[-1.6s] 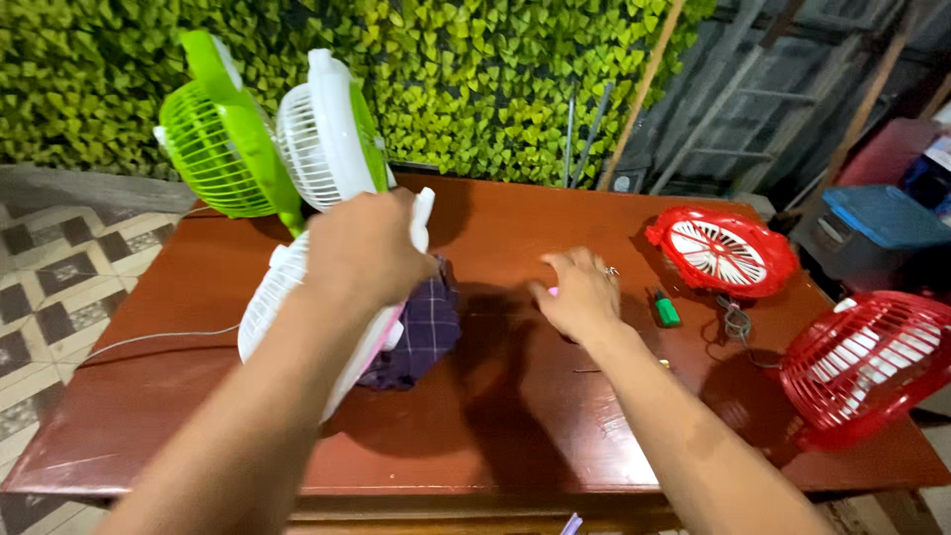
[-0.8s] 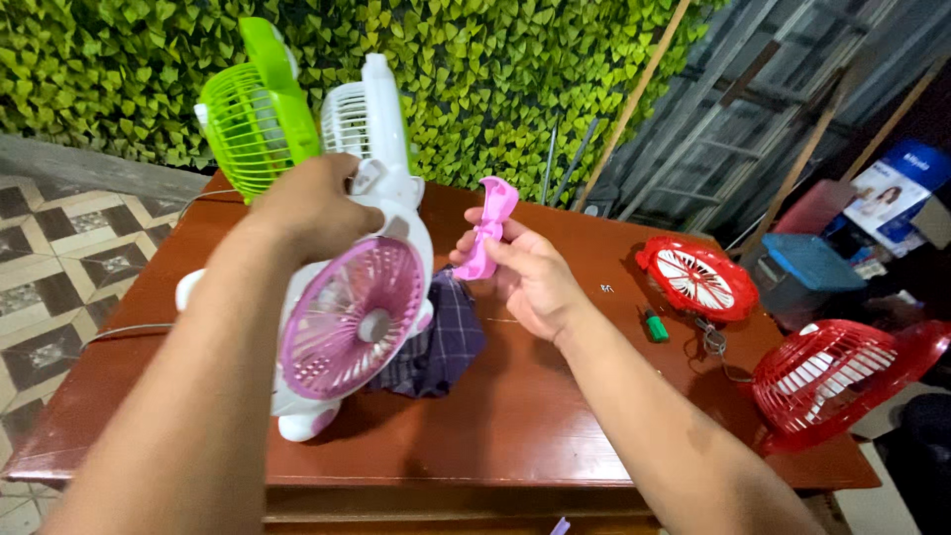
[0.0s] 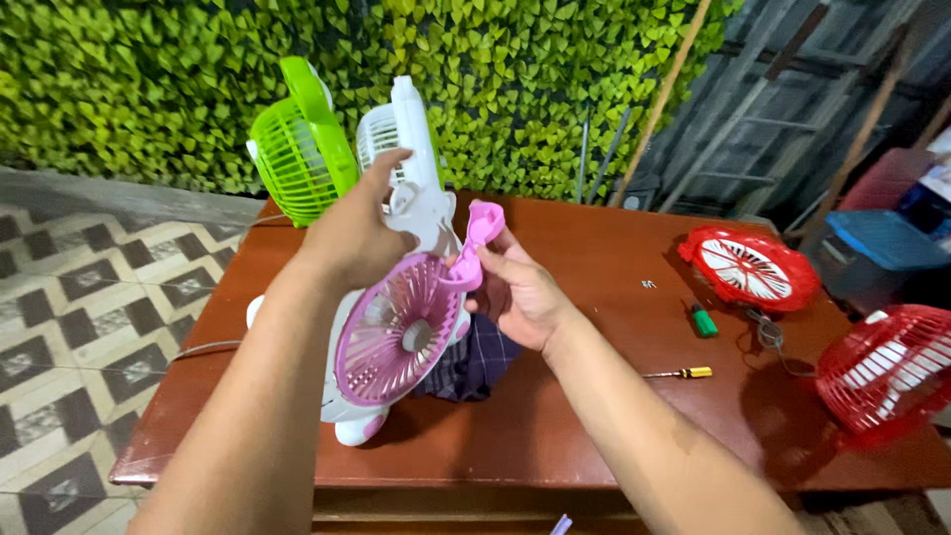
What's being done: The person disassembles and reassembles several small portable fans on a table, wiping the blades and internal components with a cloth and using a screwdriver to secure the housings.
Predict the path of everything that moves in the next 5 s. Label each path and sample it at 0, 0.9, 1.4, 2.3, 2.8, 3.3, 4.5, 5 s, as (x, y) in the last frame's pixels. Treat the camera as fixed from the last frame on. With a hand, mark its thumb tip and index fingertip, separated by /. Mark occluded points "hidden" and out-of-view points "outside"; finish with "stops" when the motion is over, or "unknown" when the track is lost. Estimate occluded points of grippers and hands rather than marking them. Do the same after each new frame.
white and pink portable fan: (386, 322) (410, 330) (406, 326) (405, 321) (407, 323) (405, 318) (414, 324) (445, 360)
pink plastic bow: (474, 247) (457, 222) (448, 210) (440, 207) (444, 196) (449, 193) (455, 211) hidden
left hand: (414, 243)/(407, 162) (457, 251)/(433, 224) (448, 221)/(420, 193) (439, 226)/(415, 165) (439, 209)/(427, 168) (417, 199)/(418, 164) (450, 220)/(432, 212) (574, 313)/(567, 303)
right hand: (483, 247)/(473, 218) (468, 212)/(457, 223) (468, 206)/(460, 229) (465, 201)/(455, 213) (466, 211)/(456, 189) (460, 221)/(459, 198) (479, 209)/(454, 212) (544, 262)/(525, 257)

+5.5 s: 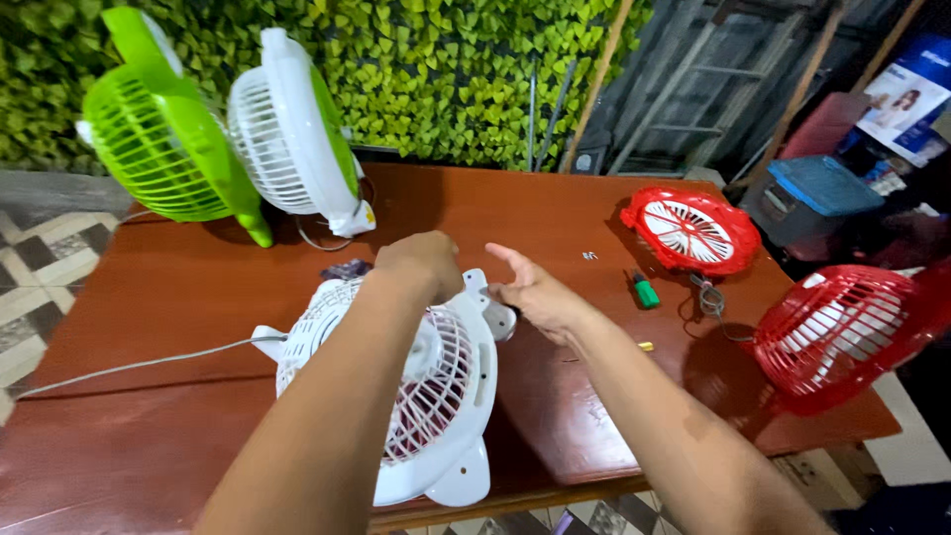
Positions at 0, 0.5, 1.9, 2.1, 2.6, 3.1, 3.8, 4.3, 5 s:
white and pink portable fan: (409, 379) (376, 382) (374, 384) (362, 388) (371, 384) (370, 381) stops
yellow and black screwdriver: (643, 346) (643, 346) (643, 346) (643, 346) (643, 346) (643, 346) (612, 313) (589, 289) (559, 281)
left hand: (450, 288)/(448, 256) (499, 323)/(492, 308) (474, 312)/(470, 305) (470, 315)/(469, 307) (476, 314)/(474, 305) (476, 312)/(471, 310) (471, 310)/(471, 309) (463, 310)/(465, 312) (470, 307)/(470, 304)
right hand: (485, 290)/(484, 249) (506, 336)/(491, 288) (537, 301)/(537, 294) (522, 291)/(528, 284) (508, 312)/(496, 300) (498, 326)/(486, 312) (623, 360)/(601, 336) (582, 298)/(575, 292) (554, 293)/(546, 291)

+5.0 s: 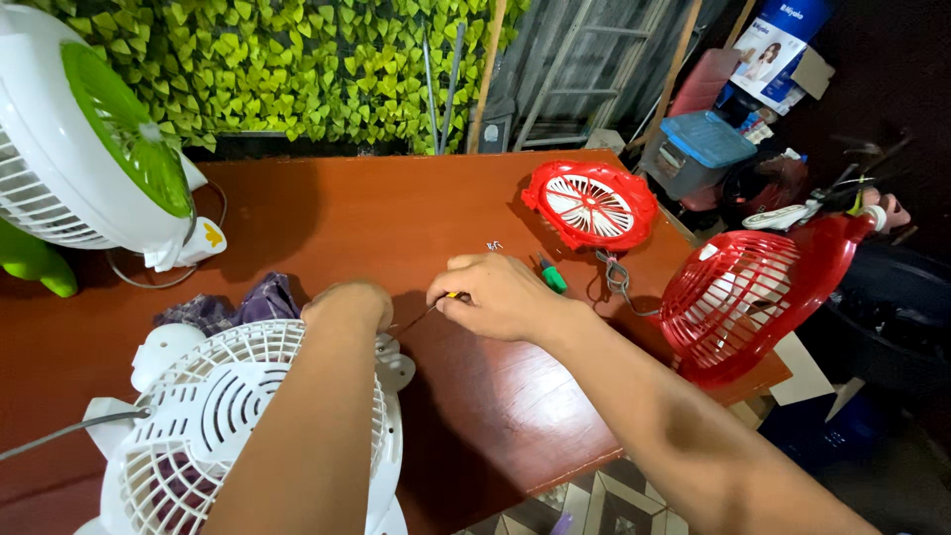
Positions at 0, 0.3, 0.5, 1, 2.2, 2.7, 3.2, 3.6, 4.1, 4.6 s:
white and pink portable fan: (238, 431) (240, 429) (240, 430) (238, 429) (192, 446) (164, 454) (215, 458) (204, 456) (202, 451) (202, 443)
yellow and black screwdriver: (441, 299) (425, 310) (421, 311) (421, 310) (444, 230) (410, 323) (430, 358) (412, 319) (387, 359) (395, 394)
left hand: (366, 323)/(369, 317) (371, 319)/(368, 315) (370, 319)/(367, 316) (366, 320)/(366, 312) (343, 318)/(348, 296) (355, 309)/(345, 257) (361, 407)/(372, 390) (362, 402)/(370, 395) (362, 398)/(377, 399) (361, 396)/(377, 396)
right hand: (444, 307)/(437, 305) (441, 310)/(431, 306) (438, 308)/(428, 304) (438, 309)/(429, 306) (419, 232)/(423, 245) (361, 338)/(360, 332) (374, 356)/(388, 346) (381, 292)/(386, 295) (355, 320)/(352, 315) (368, 357)/(350, 335)

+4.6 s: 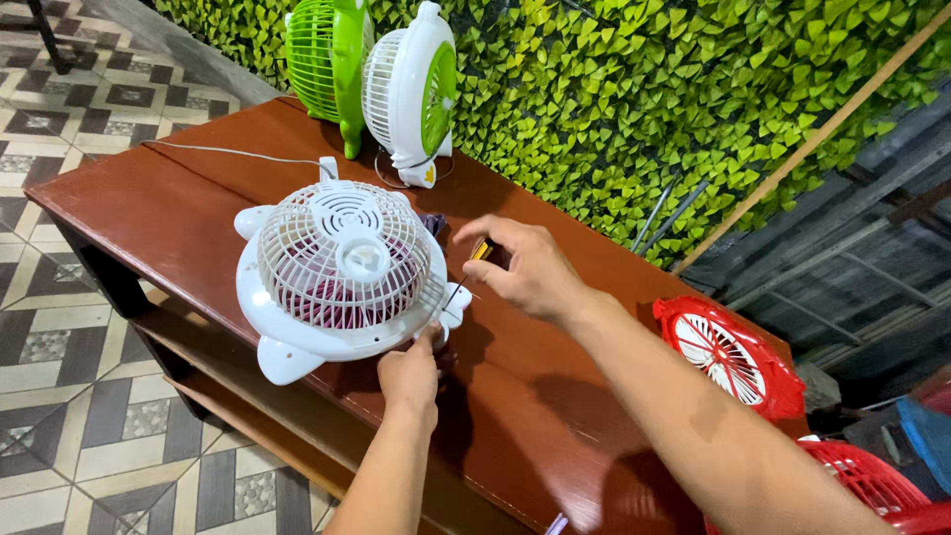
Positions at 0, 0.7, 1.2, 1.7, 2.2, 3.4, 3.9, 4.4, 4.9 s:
yellow and black screwdriver: (473, 265) (474, 282) (479, 274) (477, 266) (462, 273) (474, 272) (468, 288) (468, 276) (457, 304)
right hand: (468, 268)/(469, 250) (471, 269)/(495, 255) (482, 280)/(495, 255) (473, 272)/(485, 248) (452, 273)/(472, 254) (465, 282)/(475, 260) (468, 280)/(491, 267) (460, 287)/(479, 268) (465, 287)/(478, 283)

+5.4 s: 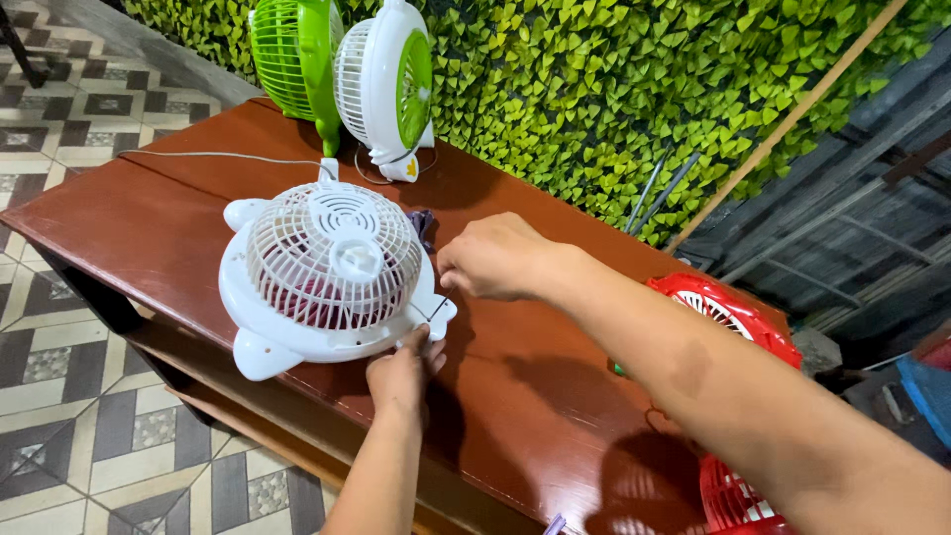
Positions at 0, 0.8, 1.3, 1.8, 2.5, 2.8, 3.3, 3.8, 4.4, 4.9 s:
white and pink portable fan: (330, 272) (282, 261) (259, 236) (232, 232) (244, 236) (239, 231) (231, 240) (233, 244) (233, 236) (229, 237)
pink plastic bow: hidden (319, 370) (193, 330) hidden hidden hidden hidden hidden hidden hidden
yellow and black screwdriver: (444, 299) (498, 283) (490, 315) (475, 321) stops
left hand: (424, 329)/(417, 325) (241, 306)/(243, 291) (172, 219)/(174, 238) (352, 207)/(313, 180) (306, 181)/(314, 167) (314, 188)/(309, 166) (314, 219)/(323, 180) (321, 223)/(323, 180) stops
right hand: (449, 283)/(448, 279) (515, 289)/(505, 284) (508, 324)/(512, 312) (606, 317)/(603, 302) (597, 317)/(600, 309) (597, 327)/(600, 325) (597, 329)/(597, 335) (566, 291)/(570, 288) (350, 299)/(349, 292) (352, 304)/(342, 292)

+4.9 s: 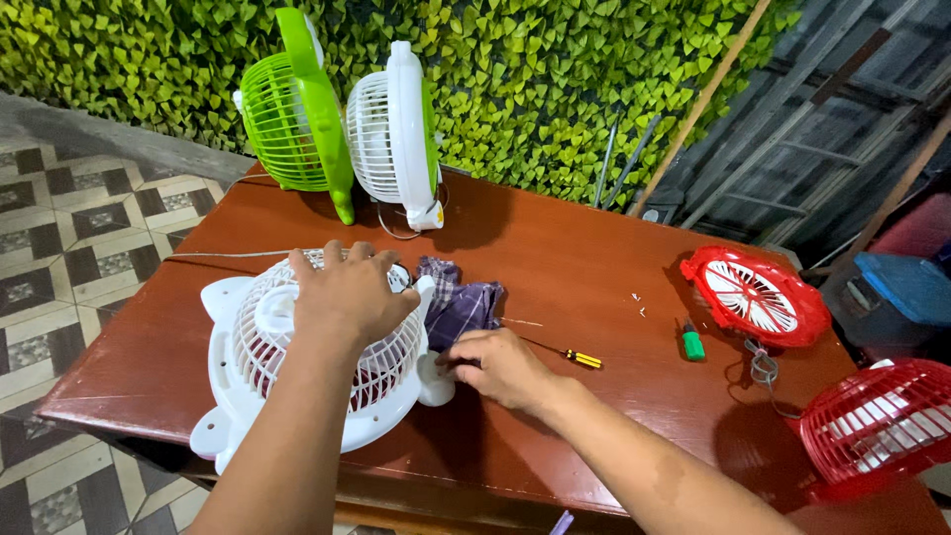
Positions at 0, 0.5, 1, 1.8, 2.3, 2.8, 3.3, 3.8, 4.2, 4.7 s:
yellow and black screwdriver: (569, 354) (569, 354) (569, 354) (569, 354) (569, 354) hidden hidden hidden (597, 375) (509, 270)
left hand: (411, 299)/(389, 259) (412, 302)/(389, 258) (391, 328)/(399, 288) (403, 306)/(410, 285) (397, 310)/(408, 290) (397, 311)/(408, 291) (399, 311)/(408, 294) (397, 307)/(404, 290) (392, 311)/(398, 286) (406, 315)/(408, 290)
right hand: (458, 374)/(443, 365) (584, 330)/(589, 320) (643, 313)/(645, 312) (457, 292)/(449, 264) (451, 300)/(415, 277) (441, 299)/(432, 280) (448, 306)/(435, 295) (481, 309)/(481, 296) (586, 384)/(588, 358) (505, 277)/(499, 267)

